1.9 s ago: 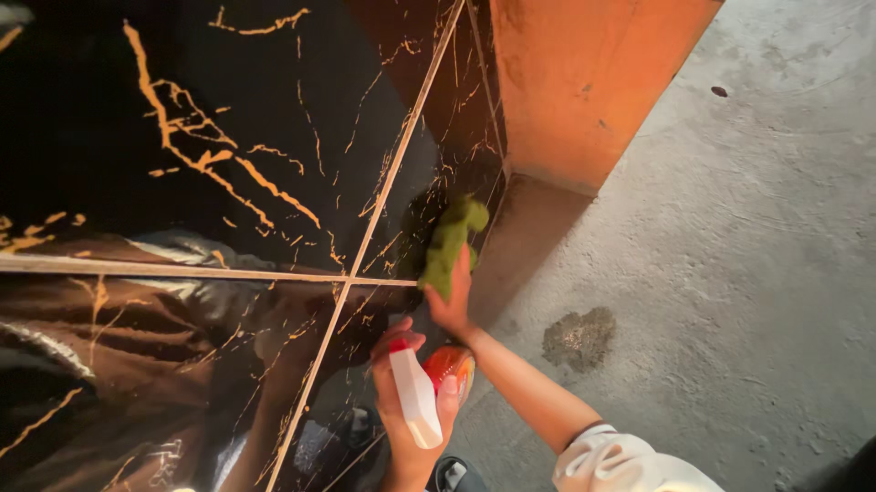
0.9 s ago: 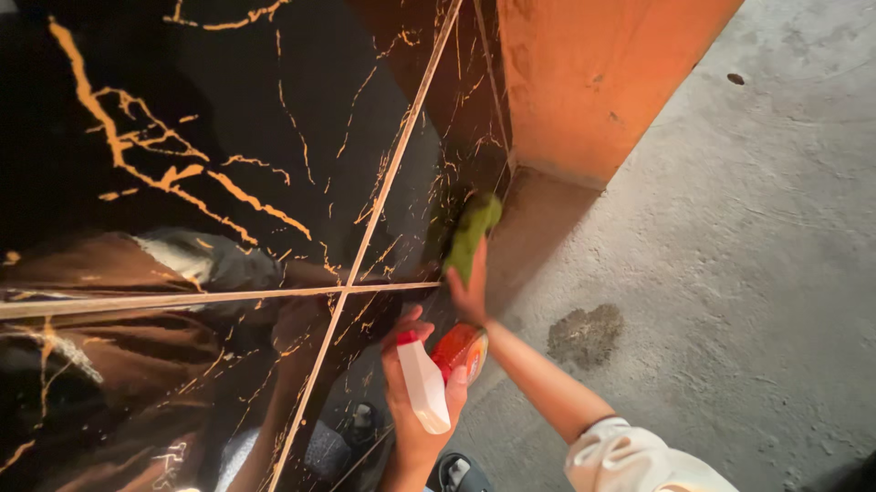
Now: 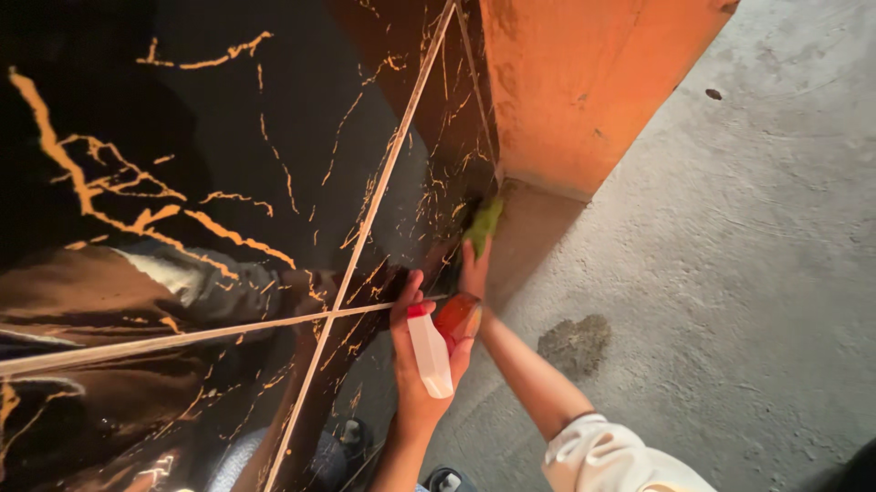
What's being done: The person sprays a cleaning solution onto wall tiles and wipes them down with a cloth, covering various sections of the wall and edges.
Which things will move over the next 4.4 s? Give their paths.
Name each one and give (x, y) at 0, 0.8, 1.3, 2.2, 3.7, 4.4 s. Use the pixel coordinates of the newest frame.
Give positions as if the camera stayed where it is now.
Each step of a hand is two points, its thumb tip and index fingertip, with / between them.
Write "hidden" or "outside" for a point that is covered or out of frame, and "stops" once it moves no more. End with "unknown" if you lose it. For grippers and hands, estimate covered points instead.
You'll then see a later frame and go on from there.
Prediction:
green cleaning cloth: (483, 223) (495, 205) (504, 168) (340, 107) (305, 288) (118, 457)
orange spray bottle with white trigger head: (442, 339) (434, 331) (436, 338) outside outside outside
left hand: (469, 335)/(427, 305) (460, 332)/(419, 300) (463, 334)/(410, 295) outside outside outside
right hand: (468, 242)/(478, 227) (484, 213)/(495, 204) (488, 190)/(505, 172) (307, 186)/(325, 110) (282, 348)/(318, 251) outside/(112, 409)

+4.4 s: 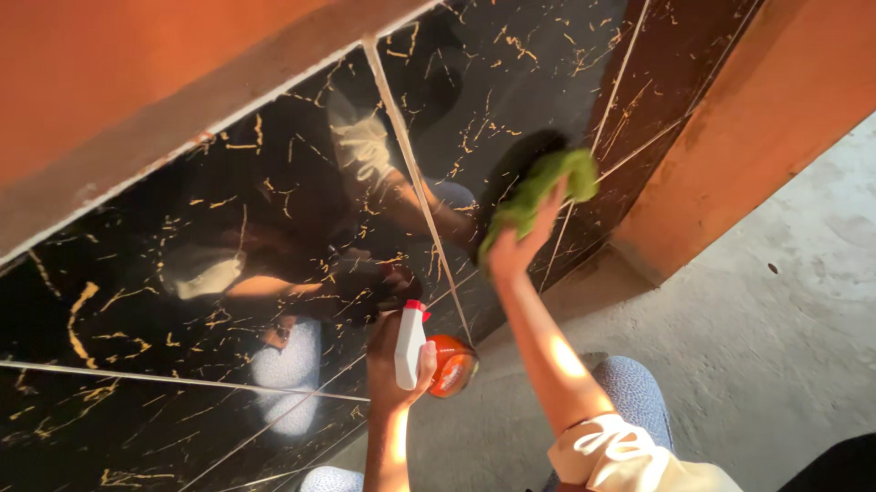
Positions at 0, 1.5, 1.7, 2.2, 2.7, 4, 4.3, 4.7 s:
green cleaning cloth: (542, 193) (550, 108) (458, 169) (623, 16) (456, 89) (438, 152) (568, 67) (621, 74)
orange spray bottle with white trigger head: (433, 357) (394, 327) stops
left hand: (431, 339)/(420, 311) (393, 301)/(386, 254) (390, 306)/(386, 256) (390, 302)/(384, 258) (390, 302)/(386, 259) (388, 303)/(378, 254) (392, 304)/(384, 260) (394, 300)/(387, 261)
right hand: (513, 215)/(547, 178) (499, 146)/(534, 89) (412, 207)/(429, 167) (571, 44)/outside (405, 151)/(411, 74) (383, 212)/(396, 161) (519, 107)/(552, 36) (592, 82)/(649, 39)

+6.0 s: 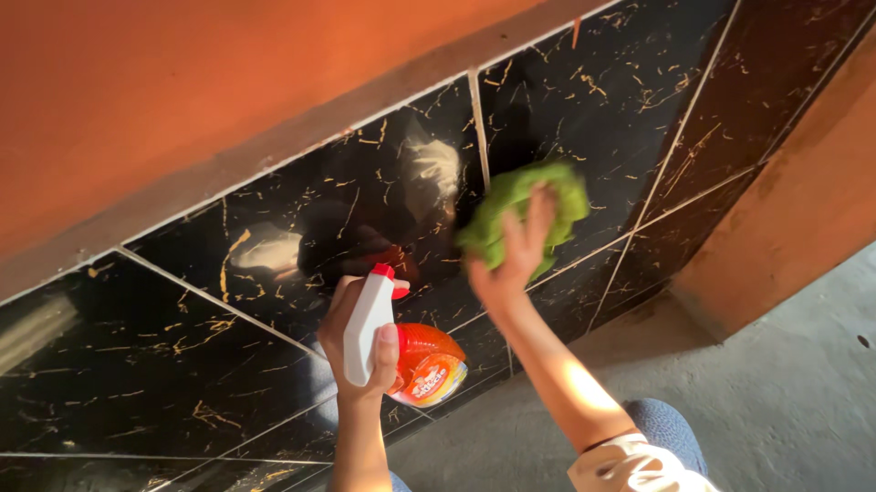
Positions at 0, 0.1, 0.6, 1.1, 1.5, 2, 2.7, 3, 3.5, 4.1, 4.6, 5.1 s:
green cleaning cloth: (524, 216) (477, 236) (605, 104) (401, 178) (472, 151) (491, 147) (450, 174) (577, 113) (367, 245) (588, 142) (393, 279) (496, 227)
orange spray bottle with white trigger head: (404, 350) (401, 351) (373, 360) (337, 387) (338, 389) (304, 398) (295, 403) (307, 401) (307, 406) (298, 405) stops
left hand: (393, 319)/(394, 278) (393, 320)/(395, 282) (357, 327)/(359, 283) (295, 352)/(300, 308) (298, 355)/(303, 309) (257, 362)/(267, 314) (242, 363)/(253, 311) (266, 360)/(280, 311) (266, 370)/(277, 324) (259, 368)/(275, 326) (255, 375)/(274, 331) (261, 388)/(275, 343)
right hand: (475, 240)/(498, 204) (428, 261)/(446, 231) (550, 136)/(598, 82) (339, 224)/(339, 173) (403, 194)/(427, 156) (428, 173)/(470, 125) (391, 211)/(407, 176) (534, 131)/(584, 86) (313, 294)/(312, 259) (557, 161)/(603, 117) (335, 310)/(346, 287) (448, 249)/(468, 227)

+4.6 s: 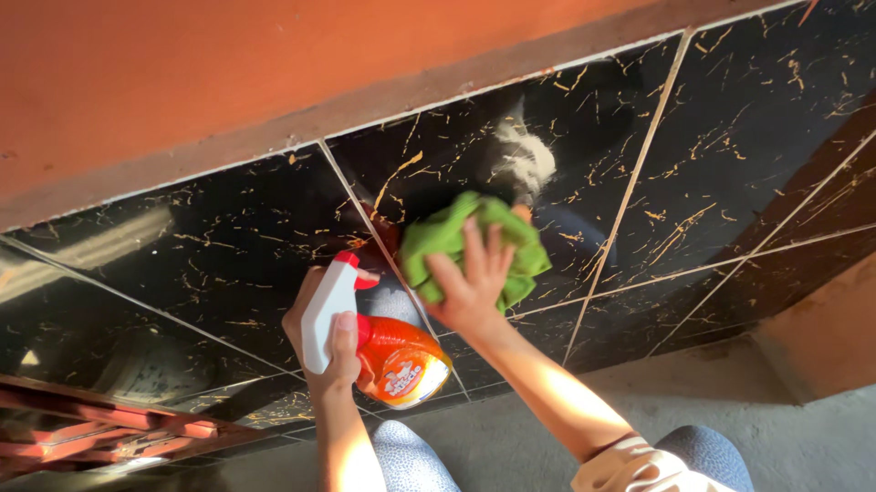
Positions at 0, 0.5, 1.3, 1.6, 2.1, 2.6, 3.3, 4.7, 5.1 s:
green cleaning cloth: (475, 251) (593, 220) (466, 294) (523, 277) (600, 266) (462, 320) (560, 270) (460, 270) (580, 190)
orange spray bottle with white trigger head: (376, 346) (376, 353) (396, 362) (390, 363) (389, 370) (386, 371) (383, 372) (383, 369) (368, 371)
left hand: (347, 308)/(365, 275) (349, 321)/(362, 286) (381, 332)/(392, 297) (374, 328)/(382, 296) (373, 333)/(381, 306) (373, 340)/(379, 310) (369, 340)/(376, 306) (365, 332)/(373, 301) (354, 331)/(361, 296)
right hand: (414, 269)/(429, 250) (537, 233)/(563, 215) (415, 316)/(425, 304) (475, 287)/(487, 278) (567, 281)/(609, 262) (427, 341)/(431, 335) (516, 282)/(537, 264) (413, 296)/(419, 276) (520, 201)/(550, 172)

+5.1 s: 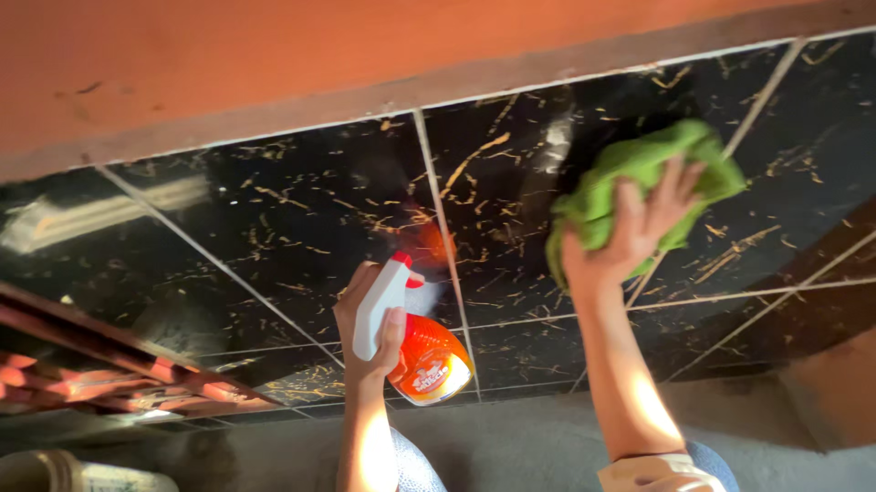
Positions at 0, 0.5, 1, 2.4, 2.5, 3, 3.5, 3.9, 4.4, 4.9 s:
green cleaning cloth: (643, 191) (544, 169) (339, 213) (470, 198) (528, 198) (327, 282) (490, 275) (444, 300) (367, 332) (451, 321)
orange spray bottle with white trigger head: (411, 343) (351, 359) (283, 379) (256, 399) (256, 399) (261, 405) (270, 404) (276, 405) (269, 418) (264, 422)
left hand: (403, 302)/(410, 271) (329, 319)/(346, 286) (246, 343)/(256, 302) (219, 361)/(232, 315) (224, 360)/(237, 315) (230, 369)/(247, 331) (237, 372)/(247, 325) (243, 379)/(254, 333) (237, 392)/(247, 351) (232, 397)/(240, 357)
right hand: (577, 196)/(613, 170) (471, 191)/(490, 154) (283, 252)/(268, 216) (397, 220)/(411, 201) (461, 211)/(481, 195) (286, 311)/(267, 282) (431, 287)/(453, 288) (389, 309)/(399, 309) (338, 363)/(310, 347) (430, 345)/(396, 332)

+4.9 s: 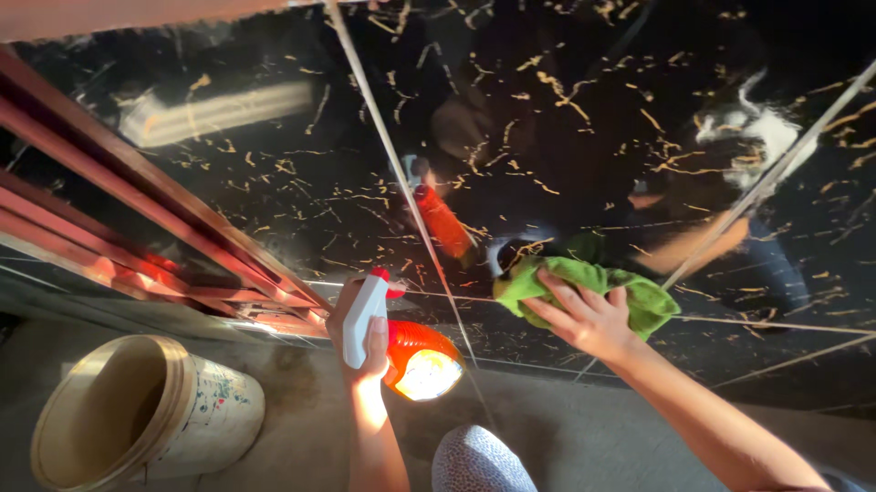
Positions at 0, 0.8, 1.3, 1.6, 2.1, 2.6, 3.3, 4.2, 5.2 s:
green cleaning cloth: (586, 294) (433, 282) (379, 261) (303, 199) (277, 150) (357, 198) (405, 228) (372, 133) (243, 54)
orange spray bottle with white trigger head: (402, 346) (348, 358) (331, 357) (304, 356) (310, 346) (313, 349) (311, 341) (321, 340) (320, 350)
left hand: (381, 315)/(386, 280) (324, 324)/(325, 292) (303, 320)/(297, 295) (270, 311)/(274, 284) (276, 297)/(276, 278) (282, 296)/(282, 273) (286, 288)/(290, 260) (296, 287)/(302, 258) (296, 300)/(296, 272)
right hand: (555, 313)/(526, 292) (416, 302)/(381, 278) (352, 283)/(321, 262) (268, 229)/(230, 207) (253, 187)/(201, 163) (338, 229)/(287, 214) (380, 254)/(328, 236) (332, 188)/(271, 141) (204, 95)/(134, 53)

